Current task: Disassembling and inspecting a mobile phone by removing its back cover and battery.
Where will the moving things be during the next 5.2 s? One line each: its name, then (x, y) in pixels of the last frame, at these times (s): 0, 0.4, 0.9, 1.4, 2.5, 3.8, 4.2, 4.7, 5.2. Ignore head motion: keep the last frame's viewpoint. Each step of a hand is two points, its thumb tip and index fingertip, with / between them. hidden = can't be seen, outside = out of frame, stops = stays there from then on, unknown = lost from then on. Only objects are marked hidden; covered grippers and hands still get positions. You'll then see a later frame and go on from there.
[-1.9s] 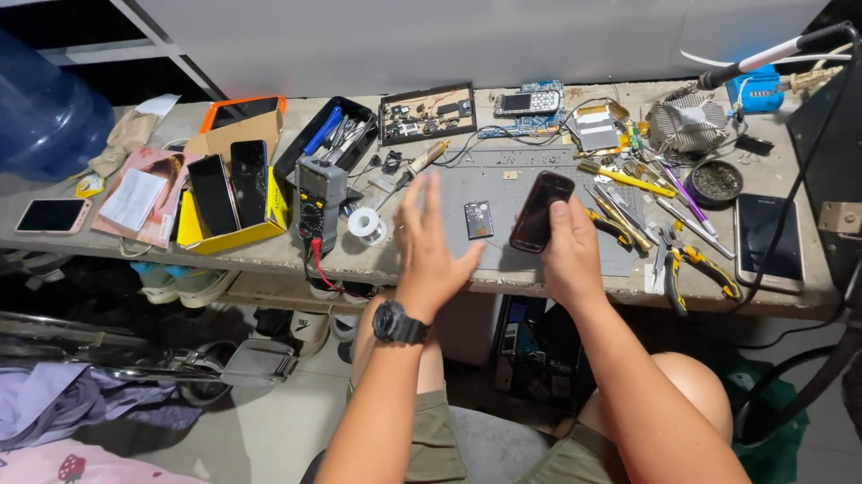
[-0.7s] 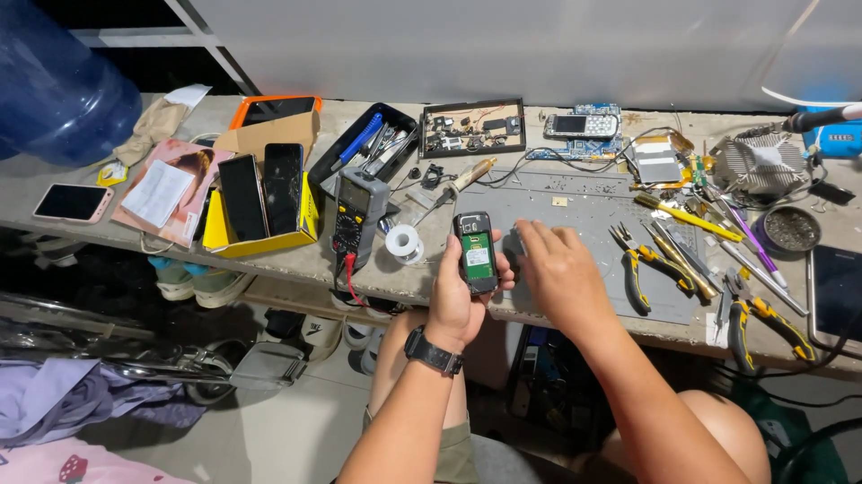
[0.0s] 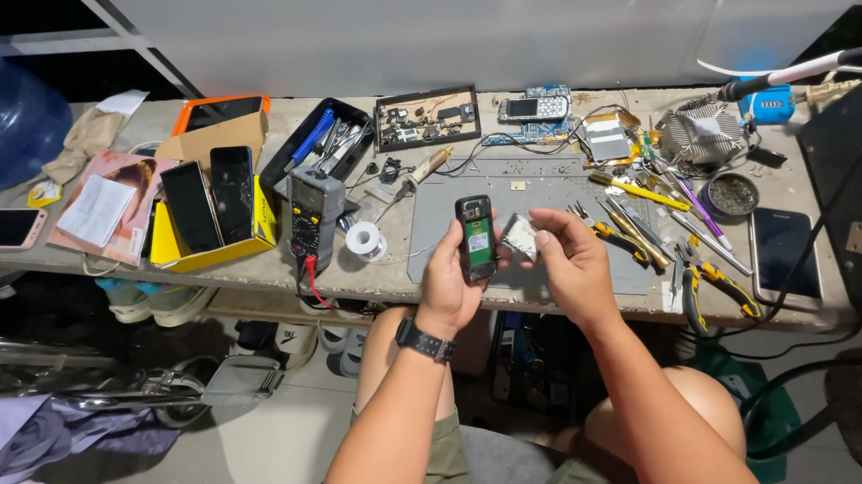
small black touchscreen phone: (477, 237) (479, 240) (480, 240) (492, 245) (483, 244) (521, 233) (524, 232) (503, 202) (512, 208)
flat rectangular phone battery: (521, 237) (509, 242) (529, 231) (505, 258) (483, 251) hidden hidden hidden hidden
left hand: (454, 221)/(494, 214) (456, 221)/(495, 216) (459, 222)/(497, 216) (477, 231)/(508, 240) (461, 225)/(494, 226) (512, 263)/(493, 208) (511, 259)/(498, 207) (493, 202)/(494, 188) (506, 227)/(499, 196)
right hand: (543, 235)/(532, 215) (518, 255)/(514, 234) (544, 231)/(555, 199) (511, 253)/(510, 240) (487, 270)/(491, 218) (527, 234)/(521, 218) (523, 234)/(515, 226) (525, 199)/(506, 189) (511, 216)/(512, 194)

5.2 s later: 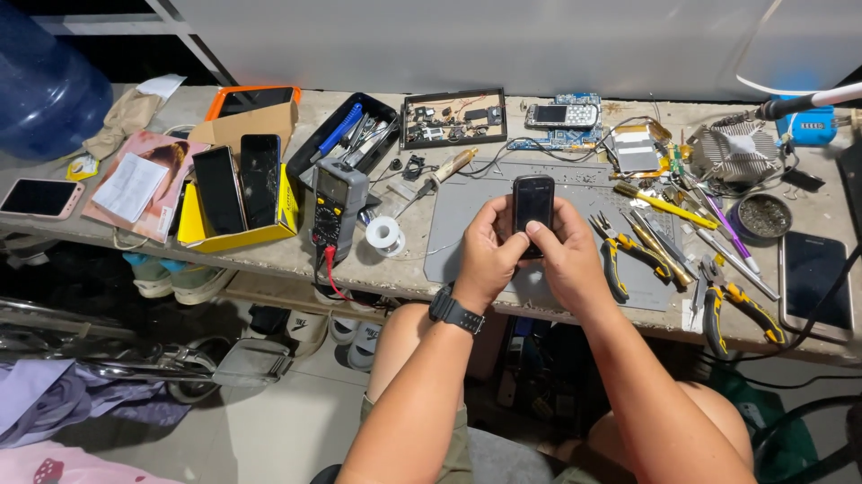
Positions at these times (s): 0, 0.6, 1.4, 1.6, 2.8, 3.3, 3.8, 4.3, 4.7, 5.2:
small black touchscreen phone: (533, 215) (529, 218) (537, 217) (536, 220) (526, 217) (531, 213) (525, 218) (565, 220) (574, 239) (571, 257)
left hand: (526, 233)/(522, 201) (519, 222)/(499, 199) (531, 230)/(522, 181) (523, 231)/(519, 181) (522, 228)/(488, 170) (516, 227)/(486, 185) (509, 230)/(491, 184) (539, 226)/(541, 205) (505, 212)/(508, 200) (513, 214)/(518, 201)
right hand: (532, 223)/(535, 201) (569, 210)/(568, 192) (544, 223)/(548, 190) (542, 228)/(542, 191) (540, 224)/(547, 191) (555, 218)/(568, 186) (533, 239)/(530, 206) (569, 213)/(558, 203) (618, 197)/(569, 189) (561, 221)/(562, 227)

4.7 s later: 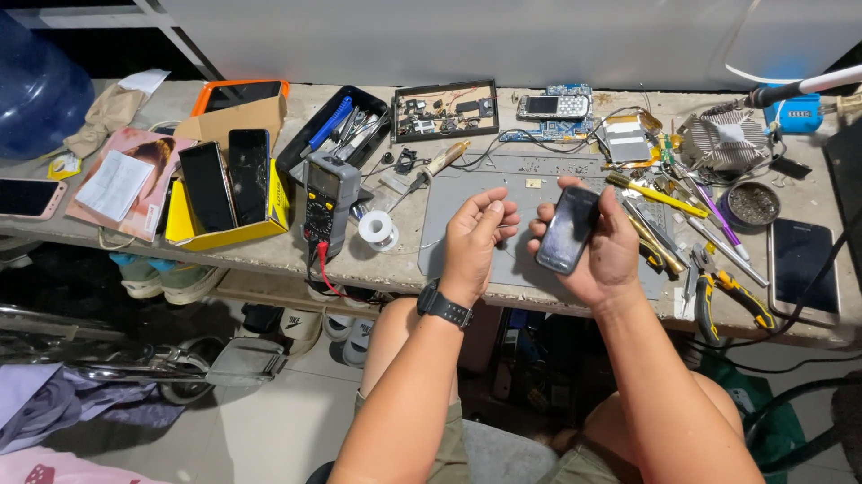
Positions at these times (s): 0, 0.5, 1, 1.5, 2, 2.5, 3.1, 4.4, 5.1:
small black touchscreen phone: (567, 230) (565, 248) (530, 259) (480, 262) (431, 262) (443, 235) (526, 276) (569, 271) (562, 266)
left hand: (498, 204)/(501, 193) (507, 206)/(511, 193) (500, 200)/(517, 192) (445, 232)/(481, 248) (431, 274)/(432, 266) (409, 282)/(418, 270) (498, 276)/(502, 276) (524, 281)/(531, 278) (528, 284)/(535, 287)
right hand: (611, 187)/(562, 180) (554, 213)/(556, 218) (507, 228)/(510, 231) (451, 232)/(455, 231) (396, 245)/(389, 238) (409, 242)/(411, 233) (523, 226)/(504, 259) (627, 225)/(537, 249) (621, 225)/(525, 240)

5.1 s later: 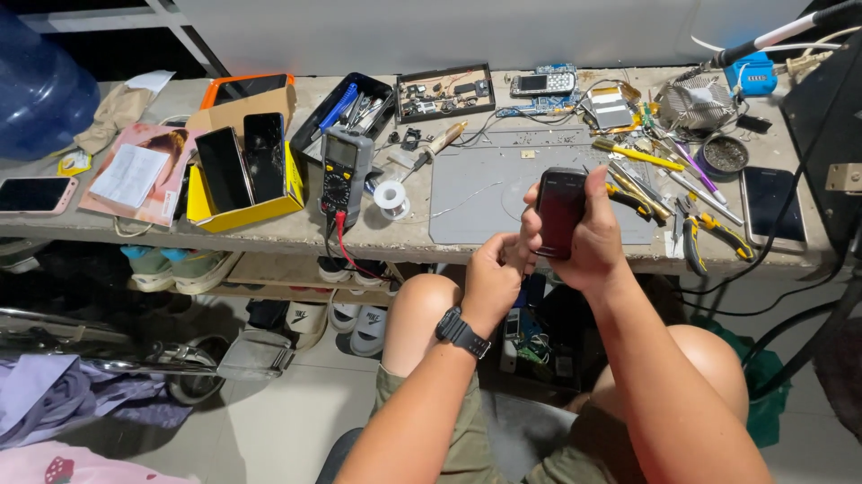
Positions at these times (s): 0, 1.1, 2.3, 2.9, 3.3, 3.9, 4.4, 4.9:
small black touchscreen phone: (559, 212) (532, 196) (530, 205) stops
left hand: (527, 242)/(534, 244) (526, 237)/(508, 201) stops
right hand: (608, 169)/(524, 194) (560, 177)/(529, 167) (536, 239)/(543, 166) (532, 237)/(543, 164) (533, 236)/(540, 169) (535, 239)/(533, 177) (533, 240)/(531, 179) (529, 235)/(530, 176)

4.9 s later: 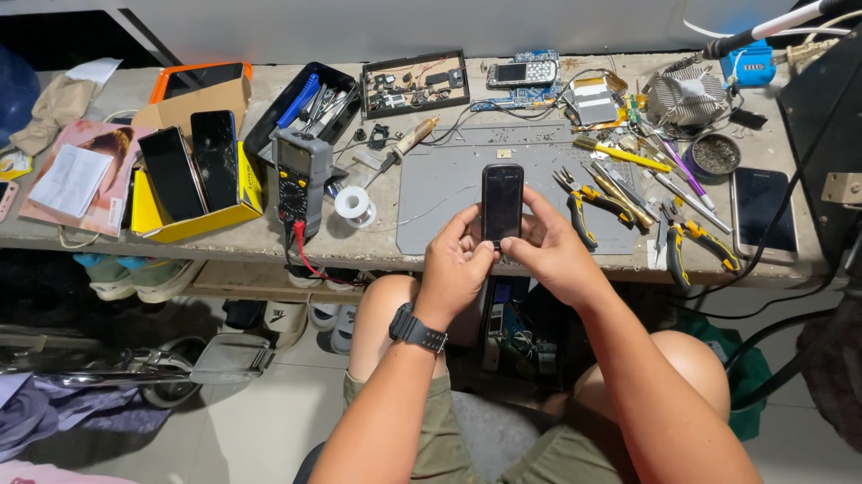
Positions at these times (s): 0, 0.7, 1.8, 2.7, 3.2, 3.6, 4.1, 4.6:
right hand: (502, 244)/(503, 179) (505, 247)/(501, 191) stops

